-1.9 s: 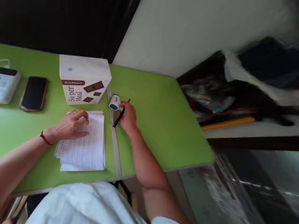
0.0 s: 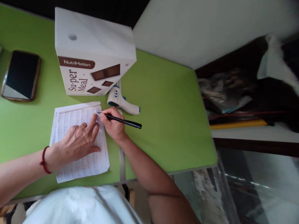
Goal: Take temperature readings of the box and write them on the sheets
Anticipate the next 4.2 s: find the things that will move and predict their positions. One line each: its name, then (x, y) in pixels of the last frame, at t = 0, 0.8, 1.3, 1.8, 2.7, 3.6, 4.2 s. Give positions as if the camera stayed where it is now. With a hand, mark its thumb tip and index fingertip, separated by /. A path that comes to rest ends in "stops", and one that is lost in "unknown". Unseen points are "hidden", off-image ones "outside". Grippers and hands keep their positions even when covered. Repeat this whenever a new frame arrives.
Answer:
black pen: (120, 120) (120, 120) (121, 120) (121, 120) (123, 120) (123, 120) (127, 120)

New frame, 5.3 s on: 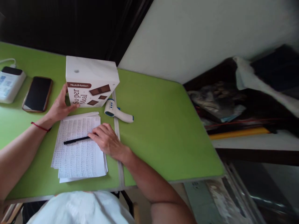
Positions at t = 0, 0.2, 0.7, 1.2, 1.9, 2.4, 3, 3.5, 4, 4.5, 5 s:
white Super Meal box: (91, 82) (90, 83) (86, 85) (90, 89) (90, 91) (91, 92) (91, 92) (91, 92) (91, 92) (91, 92) (84, 82)
white and blue infrared thermometer: (118, 113) (118, 113) (119, 107) (101, 120) (100, 123) (99, 125) (98, 125) (98, 125) (98, 125) (100, 124) (115, 110)
left hand: (82, 104)/(73, 87) (80, 103)/(73, 88) (71, 98)/(74, 96) (76, 102)/(77, 99) (78, 106)/(80, 100) (78, 108)/(82, 99) (78, 112)/(80, 101) (80, 113)/(81, 98) (80, 113)/(80, 99) (80, 113)/(79, 98) (77, 105)/(67, 82)
right hand: (93, 136)/(88, 135) (97, 128)/(95, 126) (115, 114)/(121, 105) (98, 128)/(97, 128) (96, 132)/(95, 131) (95, 135)/(95, 133) (95, 136)/(95, 133) (95, 136)/(95, 133) (95, 136)/(95, 133) (97, 133)/(97, 131) (111, 116)/(116, 107)

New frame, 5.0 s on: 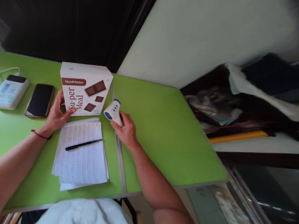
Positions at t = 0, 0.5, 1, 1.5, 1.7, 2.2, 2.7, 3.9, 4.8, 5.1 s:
black pen: (84, 144) (84, 144) (84, 144) (95, 137) (103, 128) (117, 128) (118, 132) stops
left hand: (78, 110)/(69, 89) (76, 111)/(71, 96) (78, 118)/(70, 115) (90, 130)/(88, 127) (88, 128)/(88, 126) (95, 151)/(95, 130) (95, 155)/(96, 133) stops
right hand: (112, 121)/(116, 112) (115, 122)/(119, 114) (95, 141)/(93, 138) (107, 132)/(105, 135) (117, 125)/(115, 128) (103, 126)/(104, 126) (102, 129)/(103, 130) (100, 130)/(101, 133) stops

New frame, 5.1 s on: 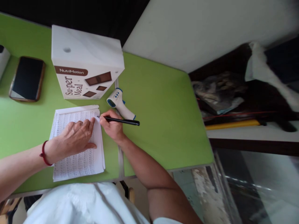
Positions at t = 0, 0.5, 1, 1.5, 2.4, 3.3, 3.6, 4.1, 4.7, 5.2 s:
white Super Meal box: (86, 63) (86, 63) (86, 63) (86, 63) (86, 63) (86, 63) (86, 63) (86, 63) (89, 76) (86, 81)
black pen: (119, 121) (118, 121) (121, 121) (120, 120) (119, 120) (100, 124) (84, 131) stops
left hand: (93, 143)/(94, 120) (94, 142)/(95, 120) (93, 143)/(94, 120) (93, 143)/(93, 120) (93, 143)/(93, 119) (92, 143)/(87, 137) (87, 162)/(87, 140) (69, 106)/(54, 102) (75, 89)/(67, 85) (75, 95)/(68, 84)
right hand: (101, 116)/(102, 120) (101, 116)/(101, 119) (103, 116)/(103, 119) (102, 116)/(103, 118) (102, 116)/(102, 119) (108, 117)/(102, 112) (98, 126)/(94, 126) (87, 152)/(86, 127) (86, 149)/(87, 126) (114, 110)/(115, 105)

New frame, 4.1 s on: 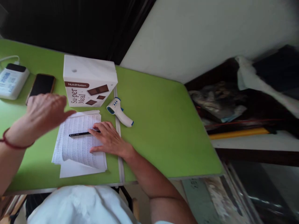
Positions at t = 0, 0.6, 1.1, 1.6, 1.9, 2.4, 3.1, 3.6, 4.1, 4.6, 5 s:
white Super Meal box: (89, 81) (92, 88) (90, 92) (91, 93) (92, 93) (91, 93) (91, 93) (91, 93) (91, 92) (91, 93) (86, 86)
white and blue infrared thermometer: (119, 113) (119, 113) (119, 111) (121, 116) (101, 126) (99, 126) (99, 126) (97, 128) (99, 126) (99, 127) (116, 117)
left hand: (75, 112)/(63, 108) (81, 98)/(74, 95) (80, 103)/(75, 94) (80, 103)/(80, 99) (81, 105)/(80, 96) (82, 116)/(82, 96) (82, 117)/(84, 96) (82, 116)/(81, 95) (82, 116)/(80, 99) (82, 116)/(81, 97) (80, 110)/(74, 90)
right hand: (89, 154)/(89, 131) (88, 152)/(90, 130) (115, 117)/(116, 112) (114, 124)/(109, 118) (96, 131)/(94, 130) (94, 133)/(91, 129) (93, 134)/(92, 134) (90, 137)/(91, 133) (94, 134)/(93, 131) (92, 135)/(94, 132) (112, 122)/(108, 123)

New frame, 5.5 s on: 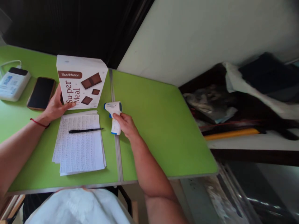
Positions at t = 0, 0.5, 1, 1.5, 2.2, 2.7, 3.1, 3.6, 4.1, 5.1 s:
black pen: (86, 131) (86, 131) (88, 127) (117, 125) (109, 128) (111, 125) stops
left hand: (77, 105)/(70, 87) (73, 101)/(62, 88) (96, 145)/(89, 143) (96, 151)/(96, 132) (95, 152)/(95, 135) (95, 151)/(99, 135) (96, 151)/(99, 136) (96, 150)/(98, 134) (95, 151)/(97, 134) (94, 153)/(96, 131)
right hand: (112, 114)/(113, 119) (117, 114)/(119, 115) (99, 128)/(99, 130) (102, 124)/(102, 121) (99, 127)/(99, 127) (100, 124)/(100, 125) stops

